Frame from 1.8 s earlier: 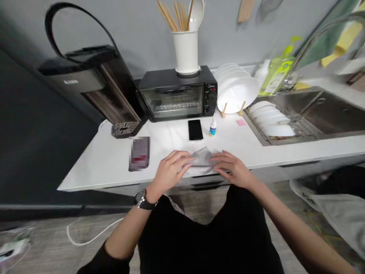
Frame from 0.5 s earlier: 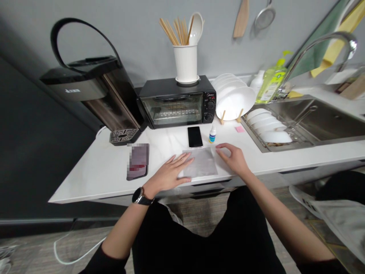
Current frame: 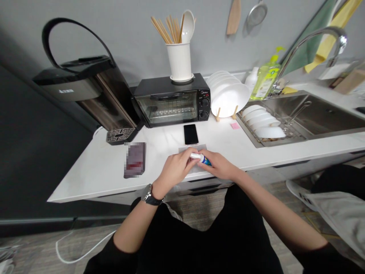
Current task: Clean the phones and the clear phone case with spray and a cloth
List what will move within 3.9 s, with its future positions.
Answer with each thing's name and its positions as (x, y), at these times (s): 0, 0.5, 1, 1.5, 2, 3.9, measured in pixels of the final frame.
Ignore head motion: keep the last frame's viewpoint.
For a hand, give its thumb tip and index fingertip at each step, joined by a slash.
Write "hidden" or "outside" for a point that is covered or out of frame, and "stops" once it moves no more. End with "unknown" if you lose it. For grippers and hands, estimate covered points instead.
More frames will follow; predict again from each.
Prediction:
small white spray bottle with blue label: (202, 159) (209, 184) (233, 179) (214, 157) hidden (230, 125)
left hand: (198, 161)/(197, 152) (197, 185)/(186, 184) (173, 153)/(170, 163) (173, 155)/(170, 164) (173, 156)/(172, 163) (185, 159)/(186, 157)
right hand: (197, 165)/(195, 160) (209, 190)/(209, 183) (230, 165)/(220, 170) (206, 158)/(199, 146) (205, 153)/(196, 147) (222, 128)/(238, 111)

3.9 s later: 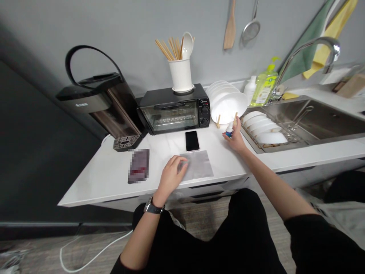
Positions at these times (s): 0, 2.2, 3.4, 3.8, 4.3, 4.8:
black smartphone: (192, 141) (196, 140) (195, 130) (192, 128) (175, 122) (192, 136)
clear phone case: hidden (196, 141) (196, 131) (195, 132) (199, 135) (204, 136)
left hand: (186, 164)/(187, 162) (192, 150)/(195, 134) (196, 140)/(188, 122) (195, 136)/(189, 121) (182, 126)/(176, 113) (194, 143)/(194, 131)
right hand: (222, 134)/(237, 116) (197, 128)/(197, 135) (202, 124)/(202, 128) (201, 122)/(200, 128) (206, 120)/(205, 127) (211, 118)/(209, 125)

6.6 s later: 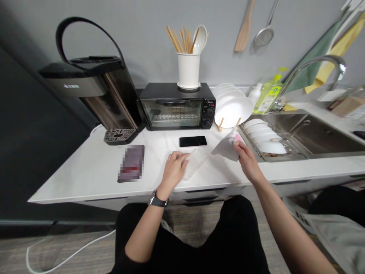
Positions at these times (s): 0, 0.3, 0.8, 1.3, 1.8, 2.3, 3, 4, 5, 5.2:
gray cleaning cloth: hidden (192, 165) (193, 165) (200, 160) (196, 165) (197, 164) (190, 165) (185, 171) (187, 170) (203, 163)
left hand: (185, 160)/(187, 153) (193, 176)/(182, 153) (191, 177)/(181, 152) (192, 178)/(181, 151) (192, 179)/(180, 151) (192, 179)/(182, 152) (190, 179)/(183, 152) (189, 179)/(184, 154) (190, 180)/(185, 154) (192, 180)/(185, 153)

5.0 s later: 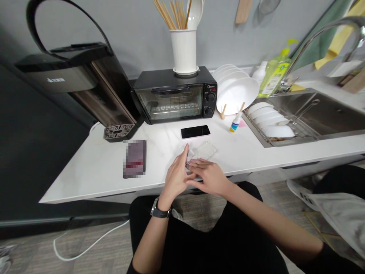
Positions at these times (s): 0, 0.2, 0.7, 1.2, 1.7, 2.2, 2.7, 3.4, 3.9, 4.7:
gray cleaning cloth: (191, 161) (207, 153) (210, 152) (209, 151) (200, 154) (200, 154) (199, 155) (195, 160) (199, 157) (192, 161)
right hand: (189, 180)/(190, 166) (206, 164)/(205, 158) (207, 163)/(205, 157) (206, 162)/(205, 155) (197, 168)/(199, 156) (199, 167)/(200, 156) (196, 168)/(198, 157) (196, 176)/(195, 169) (203, 169)/(201, 163) (192, 180)/(192, 166)

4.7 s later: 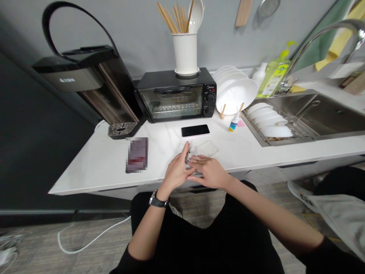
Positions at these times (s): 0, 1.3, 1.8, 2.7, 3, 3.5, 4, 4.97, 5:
gray cleaning cloth: (190, 158) (203, 148) (199, 150) (205, 148) (198, 157) (203, 151) (211, 144) (204, 146) (200, 149)
right hand: (190, 176)/(190, 163) (196, 159)/(201, 153) (195, 162)/(199, 152) (199, 157)/(202, 150) (200, 164)/(200, 160) (203, 157)/(204, 155) (204, 156)/(204, 152) (199, 157)/(202, 149) (195, 162)/(199, 152)

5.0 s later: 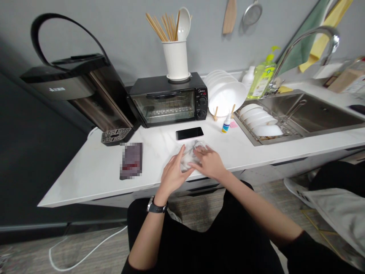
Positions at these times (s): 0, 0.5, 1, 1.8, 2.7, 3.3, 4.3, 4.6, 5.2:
gray cleaning cloth: (195, 151) (189, 157) (186, 164) (191, 154) (190, 156) (188, 161) (193, 156) (187, 161) (190, 159)
right hand: (191, 164)/(194, 155) (188, 171)/(189, 159) (185, 176)/(188, 163) (189, 170)/(191, 157) (189, 169)/(191, 157) (188, 175)/(188, 165) (197, 163)/(196, 160) (188, 172)/(186, 165) (193, 168)/(193, 164)

